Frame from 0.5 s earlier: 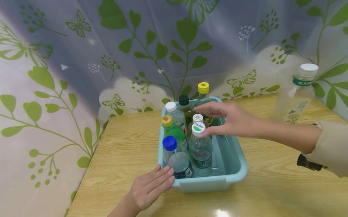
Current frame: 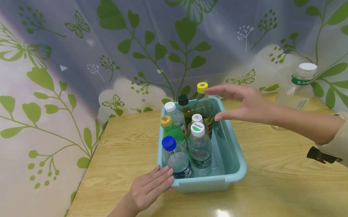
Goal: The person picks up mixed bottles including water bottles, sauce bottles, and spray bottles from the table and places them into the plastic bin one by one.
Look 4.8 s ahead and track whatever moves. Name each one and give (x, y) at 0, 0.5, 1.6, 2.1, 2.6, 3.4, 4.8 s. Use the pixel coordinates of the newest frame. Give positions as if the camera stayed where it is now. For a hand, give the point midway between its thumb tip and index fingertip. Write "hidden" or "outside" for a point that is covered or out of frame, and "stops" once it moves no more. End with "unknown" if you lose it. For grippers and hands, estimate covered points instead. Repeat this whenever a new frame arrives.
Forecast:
right hand: (209, 107) (226, 88) (261, 57) (279, 51) (292, 57) (293, 72) (295, 65)

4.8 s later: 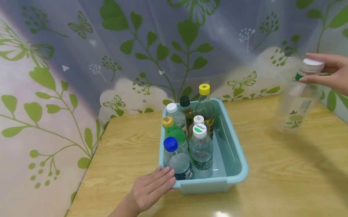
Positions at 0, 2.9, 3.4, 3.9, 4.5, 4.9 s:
large clear tea bottle with white cap and green neck label: (298, 99) hidden hidden (222, 153) (221, 155) (217, 157)

